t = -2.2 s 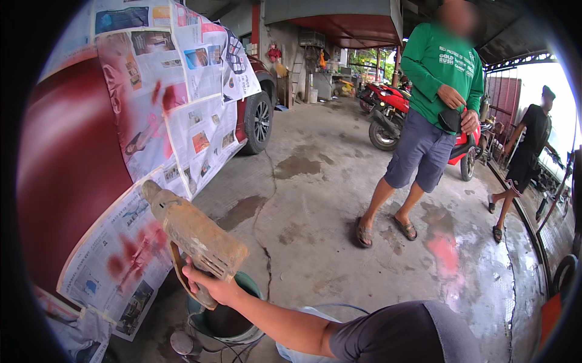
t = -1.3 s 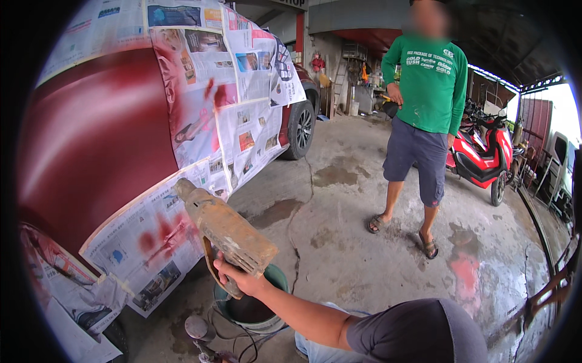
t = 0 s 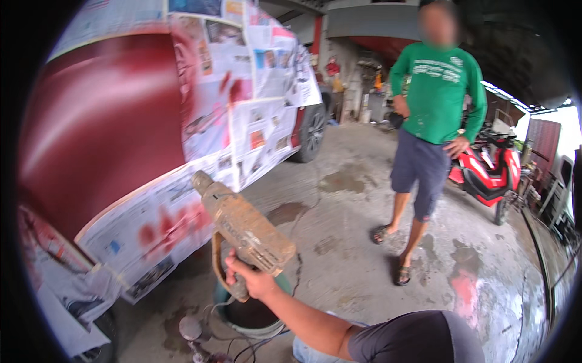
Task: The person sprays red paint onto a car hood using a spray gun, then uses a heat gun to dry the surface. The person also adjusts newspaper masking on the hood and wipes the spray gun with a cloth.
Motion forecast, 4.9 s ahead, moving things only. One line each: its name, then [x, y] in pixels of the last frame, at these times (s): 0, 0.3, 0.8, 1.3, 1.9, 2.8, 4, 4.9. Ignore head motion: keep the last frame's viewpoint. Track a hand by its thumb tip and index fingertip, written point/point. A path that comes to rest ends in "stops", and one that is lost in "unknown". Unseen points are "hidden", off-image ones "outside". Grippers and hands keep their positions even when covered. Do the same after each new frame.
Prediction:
tan heat gun: [244, 227] [269, 221] [250, 227] [237, 234] [193, 268] [198, 267] [201, 263] [200, 260]
right hand: [227, 260]/[230, 255] [248, 249]/[252, 245] [232, 260]/[236, 255] [226, 268]/[227, 262] [199, 306]/[198, 297] [201, 304]/[200, 295] [204, 301]/[204, 292] [202, 300]/[202, 290]

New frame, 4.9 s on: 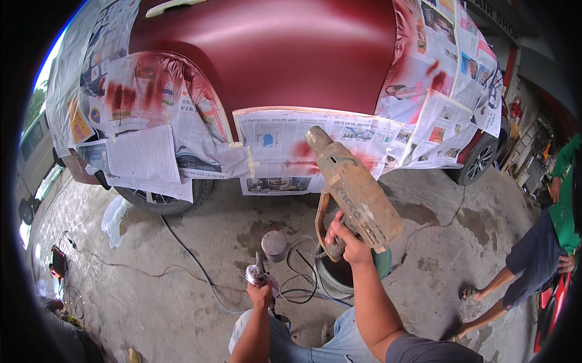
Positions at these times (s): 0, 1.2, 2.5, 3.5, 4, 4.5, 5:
tan heat gun: [356, 192] [352, 195] [420, 194] [324, 202] [311, 204] stops
metal spray gun with paint cup: [267, 256] [267, 256] [264, 256] [261, 257] [254, 257] stops
paint-stained white cloth: [259, 278] [259, 278] [256, 277] [254, 278] [247, 281] stops
left hand: [268, 282]/[263, 279] [267, 282]/[262, 277] [264, 282]/[261, 275] [263, 283]/[259, 282] [257, 284]/[251, 282] stops
right hand: [331, 224]/[337, 217] [330, 226]/[334, 218] [391, 204]/[393, 204] [302, 235]/[307, 227] [291, 238]/[294, 230] [291, 239]/[294, 230] [292, 242]/[294, 231]

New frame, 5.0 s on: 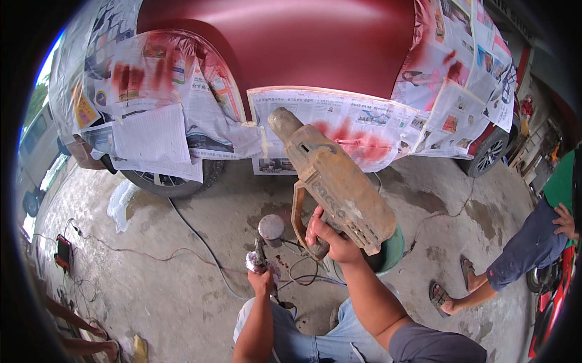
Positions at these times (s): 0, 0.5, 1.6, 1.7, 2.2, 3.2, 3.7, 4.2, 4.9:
tan heat gun: [335, 186] [340, 182] [308, 73] [293, 76] [211, 112] [289, 233] [273, 239] [260, 207] [260, 207]
metal spray gun with paint cup: [266, 240] [263, 240] [238, 286] [228, 282] [147, 233] [164, 256] [159, 271] [130, 221] [111, 182]
paint-stained white cloth: [259, 265] [257, 265] [216, 307] [205, 302] [127, 241] [175, 272] [184, 289] [123, 238] [93, 187]
left hand: [269, 267]/[263, 263] [267, 267]/[260, 263] [234, 310]/[215, 309] [222, 302]/[206, 303] [139, 243]/[137, 233] [171, 272]/[170, 271] [179, 290]/[173, 286] [130, 240]/[127, 240] [104, 190]/[103, 196]
right hand: [314, 223]/[317, 212] [317, 215]/[319, 206] [277, 87]/[283, 93] [254, 93]/[264, 97] [179, 134]/[185, 138] [290, 251]/[297, 236] [289, 252]/[282, 240] [187, 105]/[193, 97] [188, 45]/[195, 39]

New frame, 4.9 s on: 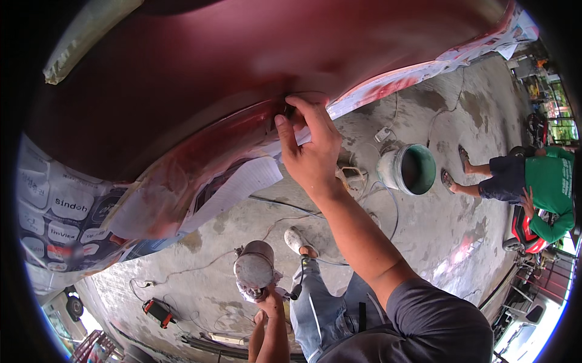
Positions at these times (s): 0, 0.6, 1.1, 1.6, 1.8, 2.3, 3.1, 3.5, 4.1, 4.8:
metal spray gun with paint cup: [255, 270] [258, 269] [262, 269] [262, 270] [260, 271] [259, 270] [278, 240] [311, 227] [350, 229] [330, 233]
paint-stained white cloth: [253, 291] [250, 290] [252, 290] [251, 290] [249, 290] [251, 290] [276, 265] [318, 256] [360, 255] [343, 256]
left hand: [268, 282]/[269, 285] [268, 283]/[249, 277] [268, 283]/[251, 276] [268, 284]/[252, 277] [268, 285]/[253, 279] [268, 282]/[251, 277] [293, 265]/[285, 257] [329, 256]/[316, 246] [372, 251]/[362, 247] [354, 253]/[349, 249]
right hand: [282, 117]/[290, 101] [283, 118]/[287, 99] [277, 123]/[282, 99] [264, 126]/[268, 103] [246, 146]/[241, 123] [274, 158]/[286, 157] [331, 258]/[333, 250] [485, 89]/[484, 93] unknown

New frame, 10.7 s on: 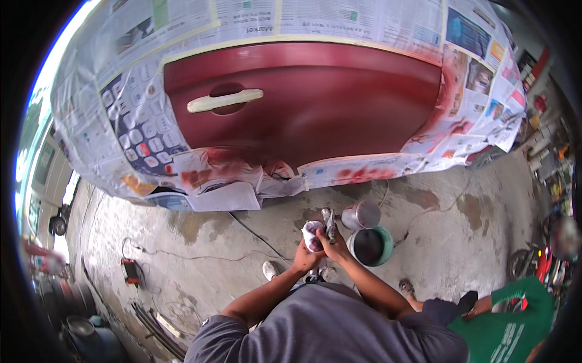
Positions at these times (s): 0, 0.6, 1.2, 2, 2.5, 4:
metal spray gun with paint cup: [344, 221] [359, 210] [291, 205] [267, 188] [262, 189] [290, 207]
paint-stained white cloth: [313, 236] [297, 256] [270, 259] [253, 244] [253, 247] [268, 251]
left hand: [323, 248]/[321, 239] [274, 236]/[298, 242] [273, 253]/[270, 243] [258, 233]/[260, 230] [258, 232]/[262, 229] [270, 242]/[269, 248]
right hand: [315, 233]/[323, 224] [340, 225]/[342, 224] [275, 217]/[281, 211] [248, 198]/[256, 196] [243, 199]/[253, 193] [273, 218]/[281, 210]

